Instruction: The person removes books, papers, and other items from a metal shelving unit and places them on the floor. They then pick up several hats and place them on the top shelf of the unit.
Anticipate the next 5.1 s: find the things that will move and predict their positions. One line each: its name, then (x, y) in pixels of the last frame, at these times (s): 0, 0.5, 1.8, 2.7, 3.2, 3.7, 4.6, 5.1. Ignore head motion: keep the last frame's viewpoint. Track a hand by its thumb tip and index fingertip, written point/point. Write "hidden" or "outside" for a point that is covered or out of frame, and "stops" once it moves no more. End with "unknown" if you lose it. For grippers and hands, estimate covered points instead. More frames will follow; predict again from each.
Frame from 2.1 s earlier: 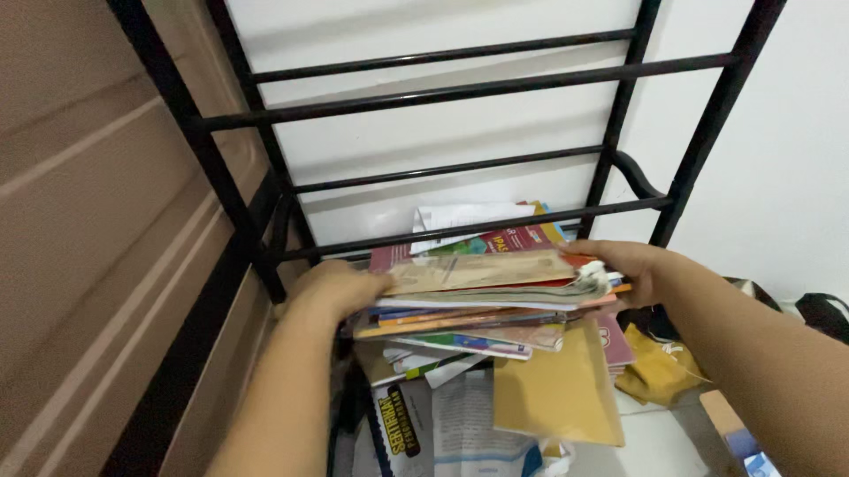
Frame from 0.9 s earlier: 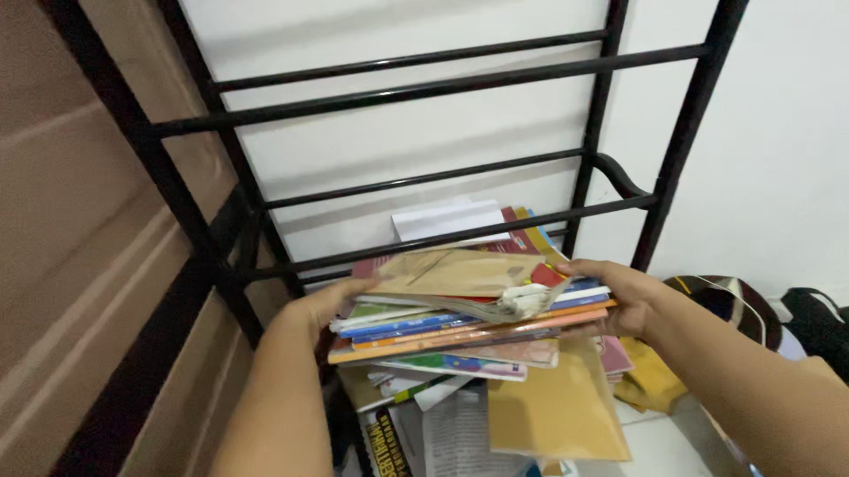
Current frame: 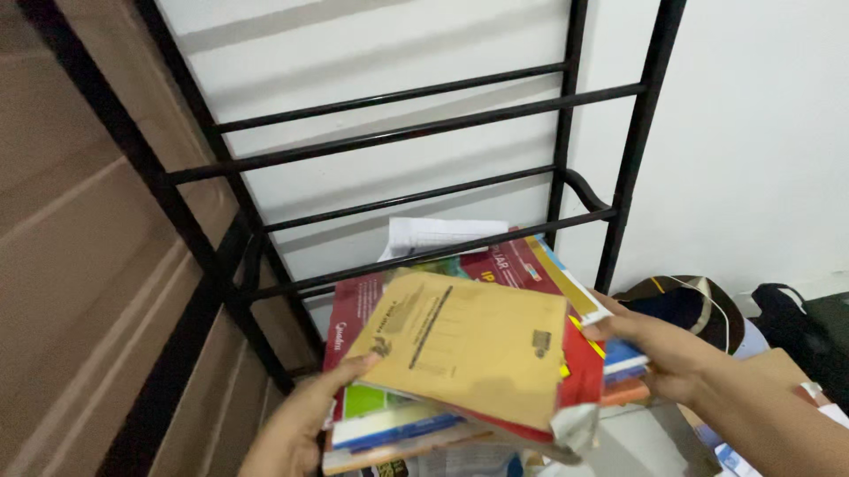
stack of books with tan notebook on top: (475, 347) (631, 384) hidden outside outside outside outside outside
left hand: (370, 360)/(386, 369) (486, 370)/(500, 389) outside outside outside/(796, 463) outside outside (621, 298)/(602, 276)
right hand: (585, 327)/(571, 299) (753, 345)/(748, 354) outside outside outside outside outside (716, 372)/(727, 355)

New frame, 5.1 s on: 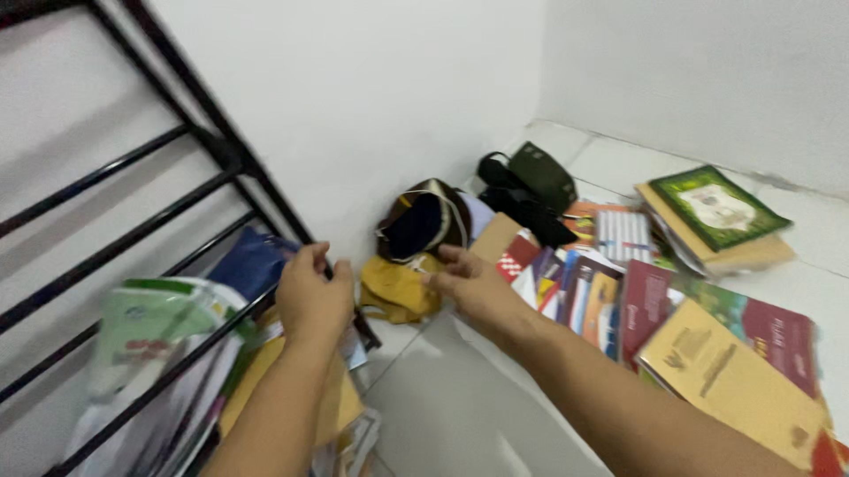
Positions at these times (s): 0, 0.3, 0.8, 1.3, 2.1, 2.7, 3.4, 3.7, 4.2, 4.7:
green Bahasa Inggris textbook stack: (146, 358) (146, 358) (146, 358) (153, 384) (188, 420) (191, 447) (189, 444) (192, 441) (211, 433) (265, 413)
left hand: (344, 261)/(324, 247) (256, 347)/(231, 319) (234, 389)/(157, 366) (241, 365)/(226, 334) (267, 440)/(265, 388) outside outside/(207, 464) outside/(198, 474) (234, 449)/outside (279, 417)/(280, 406)
right hand: (428, 279)/(441, 250) (343, 334)/(360, 301) (269, 354)/(295, 300) (262, 342)/(287, 316) (267, 377)/(271, 369) (320, 358)/(322, 355) (311, 352)/(324, 345) (314, 348)/(319, 333) (328, 339)/(334, 326) (381, 312)/(392, 307)

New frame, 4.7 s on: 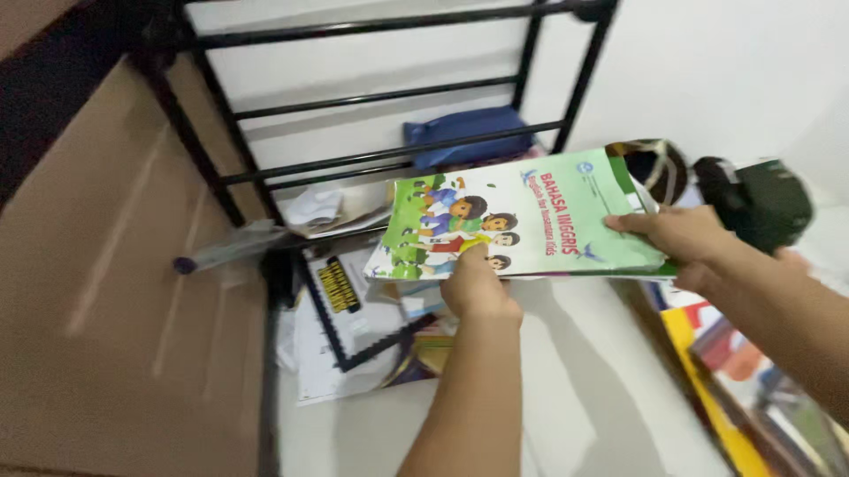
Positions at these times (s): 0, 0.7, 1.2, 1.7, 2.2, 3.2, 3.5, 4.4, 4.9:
green Bahasa Inggris textbook stack: (515, 219) outside outside (807, 377) stops
pink Skola notebook stack: (549, 167) (549, 167) (549, 167) (549, 167) (549, 167) (469, 170) (472, 173) (533, 210) (632, 290)
blue fabric pouch: (467, 135) (467, 135) (467, 135) (467, 135) (467, 135) (467, 135) (444, 132) (490, 192) (490, 192)
left hand: (483, 243)/(476, 240) (790, 227)/(786, 236) (789, 333)/(742, 326) (761, 333)/(676, 286) (563, 231)/(537, 223) (455, 180)/(418, 213) (460, 200)/(454, 212) (525, 264)/(498, 244) (598, 331)/(566, 309)
right hand: (614, 221)/(615, 227) outside outside outside (716, 304)/(741, 259) (491, 178)/(493, 190) (500, 190)/(503, 197) (600, 227)/(583, 236) (716, 275)/(678, 304)

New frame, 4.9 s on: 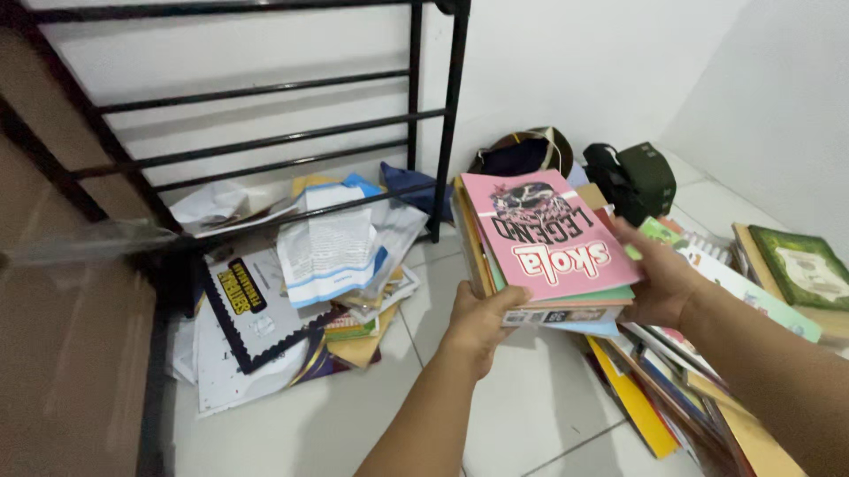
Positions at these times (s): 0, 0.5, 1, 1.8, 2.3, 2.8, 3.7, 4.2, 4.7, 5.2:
pink Skola notebook stack: (547, 241) (539, 299) (532, 305) (487, 320) stops
roll of clear plastic wrap: (80, 238) (80, 238) (80, 238) (80, 238) (80, 238) (77, 222) (147, 230) (166, 231) (172, 220) (164, 95)
tan covered notebook: (259, 209) (259, 209) (259, 209) (259, 209) (259, 209) (259, 209) (251, 229) (209, 223) (207, 220) (160, 211)
left hand: (525, 291)/(496, 278) (520, 333)/(505, 327) (512, 351)/(502, 347) (380, 224)/(378, 222) (208, 223)/(170, 282) (150, 227)/(120, 242) (180, 248)/(171, 225) (180, 255)/(177, 229) (199, 235)/(180, 221) (189, 187)/(179, 160)
right hand: (617, 228)/(591, 260) (576, 309)/(573, 317) (565, 325)/(562, 328) (479, 254)/(506, 233) (345, 210)/(369, 176) (286, 246)/(266, 190) (256, 256)/(260, 241) (195, 239)/(212, 234) (192, 235)/(205, 235) (245, 193)/(236, 187)

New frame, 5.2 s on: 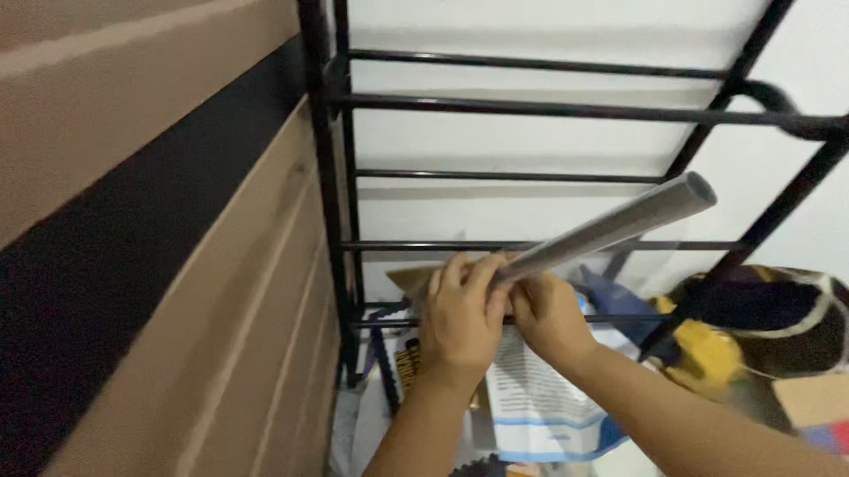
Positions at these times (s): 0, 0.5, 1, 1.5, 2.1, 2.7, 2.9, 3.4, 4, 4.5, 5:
roll of clear plastic wrap: (584, 238) outside outside outside outside outside stops
tan covered notebook: (431, 281) (566, 265) outside outside outside outside outside stops
bundle of papers with blue-edged printed sheet: (544, 391) (544, 391) (544, 391) (544, 391) (544, 391) (544, 391) (544, 391) (544, 391) (559, 343) (558, 329) (558, 328)
left hand: (504, 289)/(502, 262) (769, 267)/(772, 227) outside outside outside outside outside (570, 346)/(530, 312) (537, 362)/(492, 337) (541, 347)/(486, 328) (531, 328)/(490, 332)
right hand: (517, 290)/(507, 280) (727, 265)/(710, 231) outside outside outside outside outside (762, 387)/(768, 341) (595, 366)/(632, 356) (584, 349)/(584, 361) (581, 349)/(583, 361)

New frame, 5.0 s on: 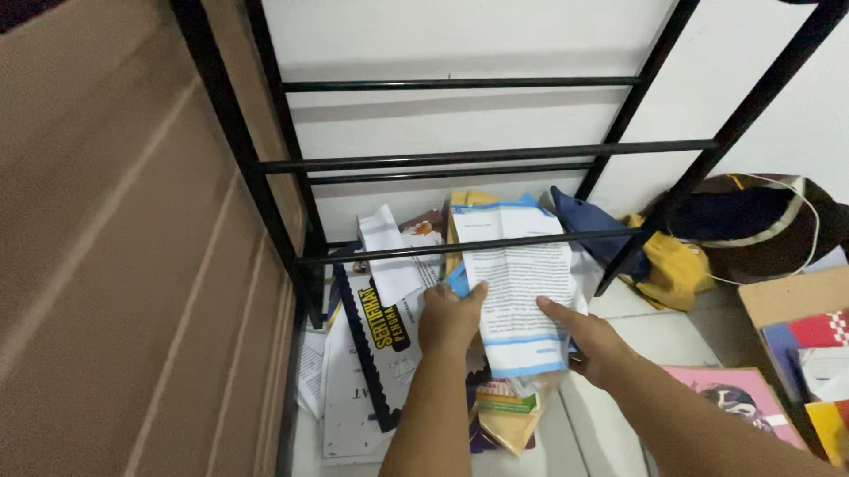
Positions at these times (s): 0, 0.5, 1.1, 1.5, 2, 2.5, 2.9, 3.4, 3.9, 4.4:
bundle of papers with blue-edged printed sheet: (517, 285) (521, 291) (556, 351) (648, 409) outside outside outside hidden hidden outside
left hand: (487, 287)/(447, 292) (495, 289)/(431, 292) (518, 353)/(483, 338) (597, 411)/(572, 381) outside/(833, 372) outside outside unknown
right hand: (543, 303)/(548, 313) (546, 309)/(541, 319) (588, 362)/(575, 377) (689, 444)/(684, 430) outside outside outside outside outside outside

